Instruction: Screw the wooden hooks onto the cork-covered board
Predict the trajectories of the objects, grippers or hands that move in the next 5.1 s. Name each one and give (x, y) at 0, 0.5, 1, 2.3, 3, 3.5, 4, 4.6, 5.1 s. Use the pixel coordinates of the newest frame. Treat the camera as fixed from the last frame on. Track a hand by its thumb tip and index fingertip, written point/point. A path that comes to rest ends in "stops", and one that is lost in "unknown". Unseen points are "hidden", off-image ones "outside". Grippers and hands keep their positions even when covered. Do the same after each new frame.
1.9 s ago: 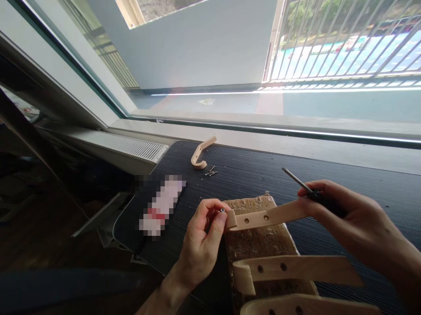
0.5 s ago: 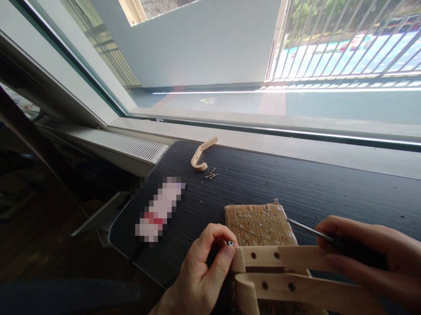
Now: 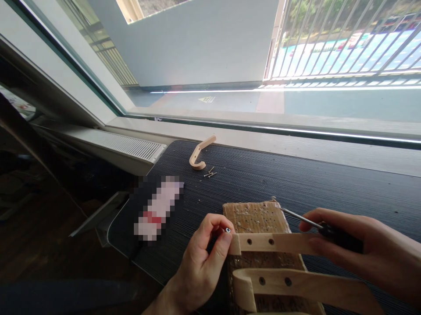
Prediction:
black-handled screwdriver: (324, 228) (320, 231) (316, 228) (314, 226) (314, 226) (320, 223) (316, 270) (281, 259) (280, 265)
wooden hook: (276, 242) (279, 252) (278, 248) (281, 251) (280, 252) (283, 251) (278, 256) (271, 259) (267, 263)
small metal screw: (228, 230) (229, 227) (254, 240) (253, 249) (252, 250) (254, 251) hidden hidden hidden
left hand: (227, 234)/(233, 232) (228, 232)/(230, 227) (251, 243)/(258, 245) (256, 250)/(260, 254) (250, 246)/(255, 251) (253, 249)/(257, 255) (251, 251)/(254, 258) (252, 251)/(253, 259) (252, 255)/(260, 259)
right hand: (308, 244)/(302, 240) (309, 240)/(306, 242) (312, 244)/(307, 243) (315, 244)/(309, 244) (315, 243)/(310, 243) (318, 244)/(314, 243) (320, 286)/(299, 269) (297, 272)/(295, 280) (300, 275)/(303, 285)

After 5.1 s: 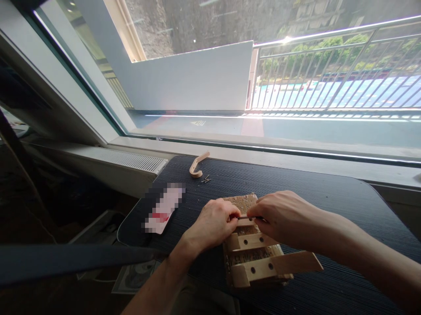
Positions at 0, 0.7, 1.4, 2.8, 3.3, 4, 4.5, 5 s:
black-handled screwdriver: (251, 218) (248, 216) (247, 218) hidden hidden (236, 212) stops

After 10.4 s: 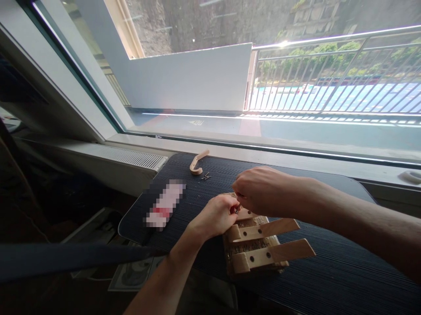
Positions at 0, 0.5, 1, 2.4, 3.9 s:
left hand: (234, 213)/(236, 219) (237, 212)/(236, 221) (237, 211)/(236, 217) (247, 214)/(240, 222) (240, 213)/(237, 220)

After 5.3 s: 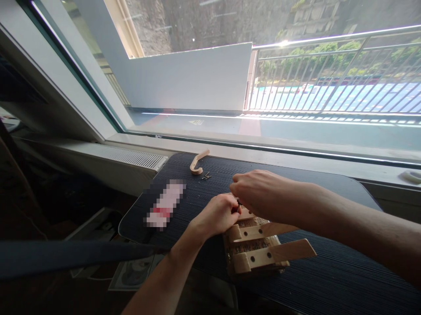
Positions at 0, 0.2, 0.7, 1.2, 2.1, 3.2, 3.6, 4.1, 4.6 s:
right hand: (251, 201)/(249, 208) (249, 198)/(249, 205) (251, 204)/(248, 212) (253, 201)/(251, 207) (253, 199)/(255, 206) (243, 203)/(250, 209) (250, 204)/(252, 207) (238, 201)/(246, 202) (250, 201)/(252, 205)

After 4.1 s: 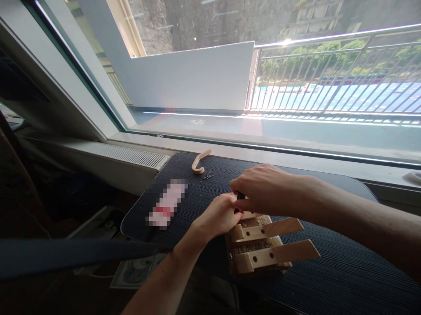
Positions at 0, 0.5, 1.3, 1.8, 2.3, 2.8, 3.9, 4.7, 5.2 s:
right hand: (241, 201)/(249, 202) (253, 201)/(255, 206) (249, 202)/(255, 208) (256, 202)/(255, 207) (254, 205)/(251, 209) (248, 203)/(247, 205) (244, 200)/(253, 204) (245, 201)/(252, 206) (244, 203)/(253, 210)

